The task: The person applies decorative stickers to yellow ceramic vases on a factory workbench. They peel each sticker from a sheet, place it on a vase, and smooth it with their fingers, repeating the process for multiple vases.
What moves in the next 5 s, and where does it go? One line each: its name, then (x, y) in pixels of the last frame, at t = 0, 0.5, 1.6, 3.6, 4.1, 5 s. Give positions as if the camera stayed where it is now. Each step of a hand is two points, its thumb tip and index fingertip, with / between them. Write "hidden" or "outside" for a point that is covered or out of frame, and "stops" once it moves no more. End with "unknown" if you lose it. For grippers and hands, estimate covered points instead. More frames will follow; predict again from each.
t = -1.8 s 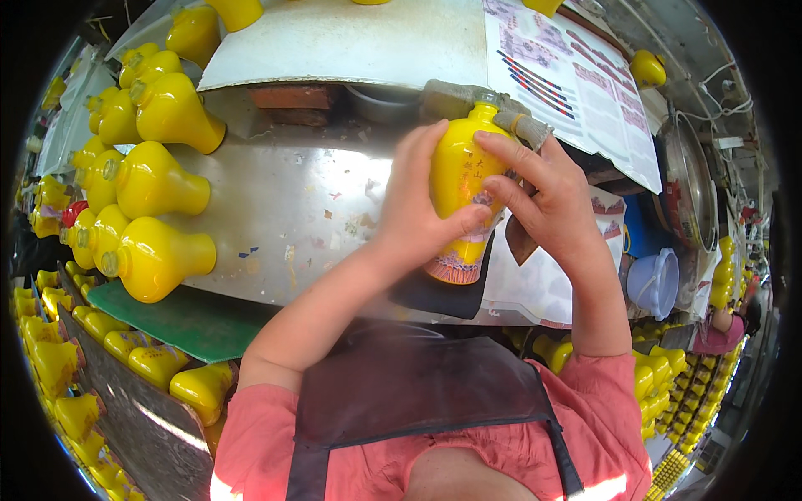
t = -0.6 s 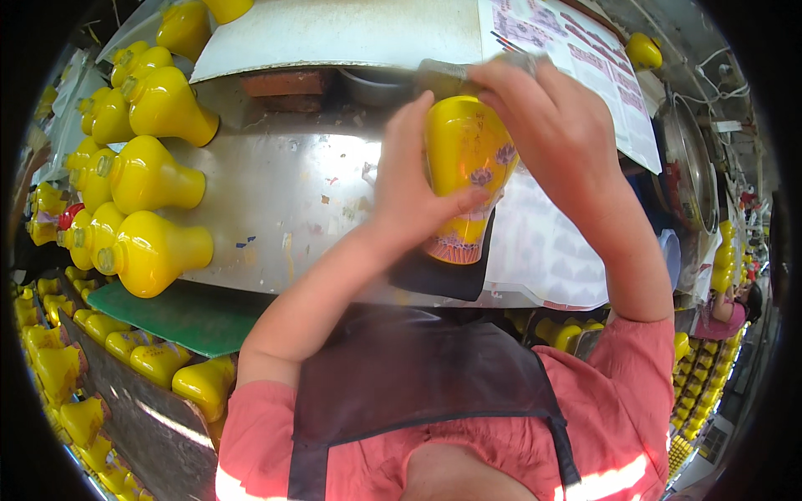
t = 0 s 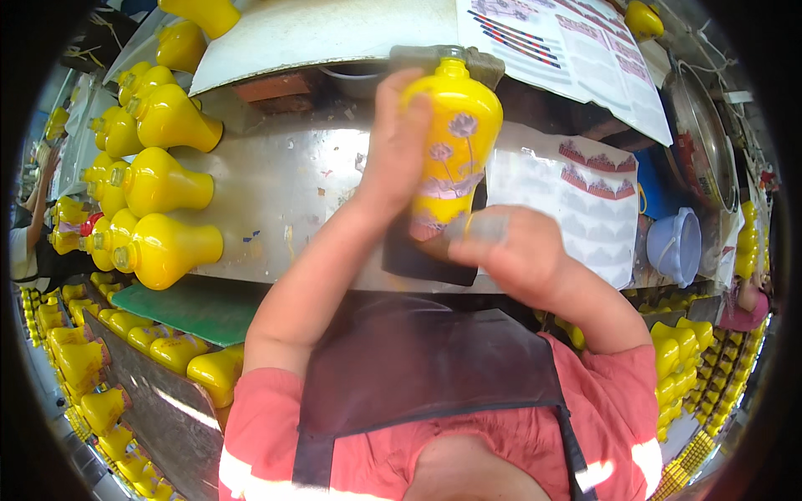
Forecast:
flat brown scraper: (441, 245) (491, 232) (509, 217) (454, 212) (489, 166) (428, 232)
left hand: (426, 100)/(430, 80) (447, 137)/(434, 79) (467, 160)/(439, 76) (402, 101)/(411, 82) (393, 99)/(418, 88) (399, 144)/(392, 101)
right hand: (471, 236)/(456, 227) (462, 175)/(496, 111) (481, 161)/(495, 104) (462, 209)/(443, 199) (486, 182)/(489, 164) (458, 235)/(438, 226)

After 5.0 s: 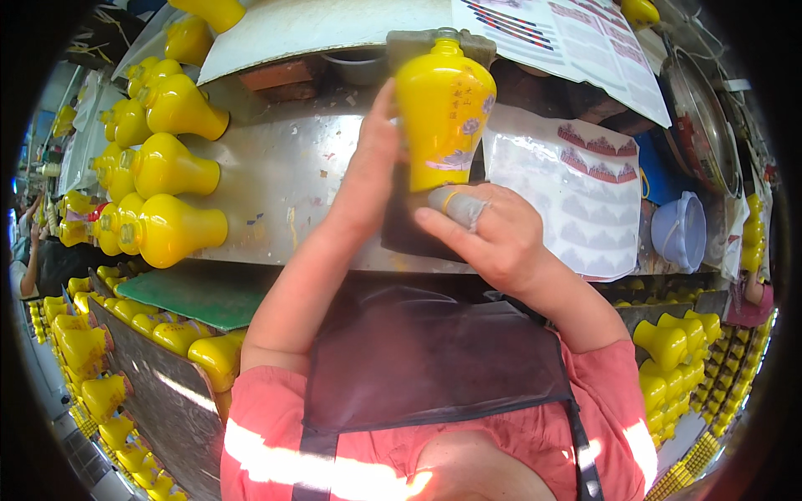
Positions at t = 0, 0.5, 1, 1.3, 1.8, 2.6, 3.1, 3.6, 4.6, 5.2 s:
flat brown scraper: (426, 204) (483, 214) (502, 148) (441, 176) (431, 180) (499, 41) (470, 44) (481, 65) (436, 178) (447, 205)
left hand: (396, 120)/(390, 84) (427, 150)/(396, 98) (430, 153)/(401, 108) (415, 149)/(398, 107) (392, 120)/(384, 86) (448, 86)/(425, 57) (445, 78)/(432, 56) (426, 70)/(433, 62) (441, 53)/(434, 53) (430, 68)/(430, 60)
right hand: (457, 209)/(434, 197) (453, 157)/(492, 107) (499, 159)/(505, 145) (460, 201)/(446, 184) (444, 198)/(424, 177) (493, 38)/(486, 17) (482, 40)/(478, 16) (492, 62)/(495, 41) (461, 184)/(452, 175) (474, 212)/(460, 205)

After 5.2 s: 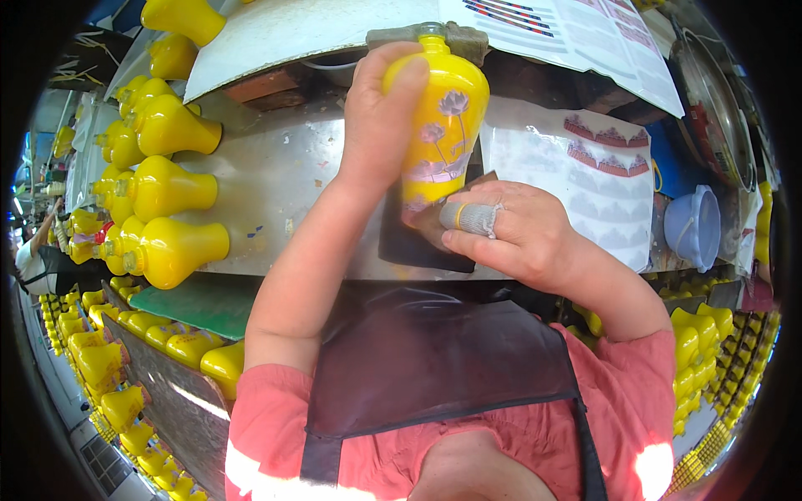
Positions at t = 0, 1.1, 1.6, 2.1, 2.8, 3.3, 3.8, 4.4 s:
flat brown scraper: (441, 218) (493, 119) (460, 86) (450, 27) (432, 32) (460, 60) (488, 103) (493, 165)
left hand: (416, 67)/(418, 57) (421, 119)/(375, 69) (469, 153)/(387, 67) (475, 149)/(388, 70) (459, 98)/(402, 55) (408, 63)/(418, 60) (413, 57)/(417, 58) (393, 49)/(415, 53)
right hand: (471, 223)/(454, 219) (482, 132)/(503, 110) (465, 83)/(470, 45) (449, 20)/outside (434, 20)/(434, 3) (474, 58)/(474, 28) (501, 87)/(512, 59) (479, 186)/(481, 177)

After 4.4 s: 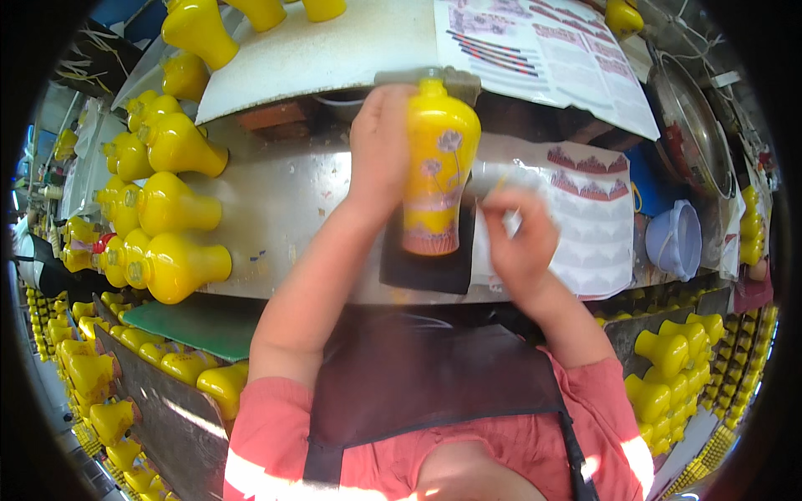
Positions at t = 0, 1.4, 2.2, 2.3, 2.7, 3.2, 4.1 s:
flat brown scraper: (484, 195) (494, 179) (426, 232) (463, 210) (469, 195) (470, 224) (482, 250)
left hand: (397, 90)/(416, 93) (426, 189)/(390, 132) (447, 236)/(408, 158) (445, 233)/(404, 155) (439, 233)/(393, 156) (442, 232)/(402, 153) (440, 238)/(397, 151)
right hand: (472, 215)/(474, 206) (471, 202)/(488, 196) (457, 232)/(446, 224) (465, 227)/(461, 214) (468, 222)/(468, 209) (470, 230)/(474, 217) (477, 206)/(452, 171)

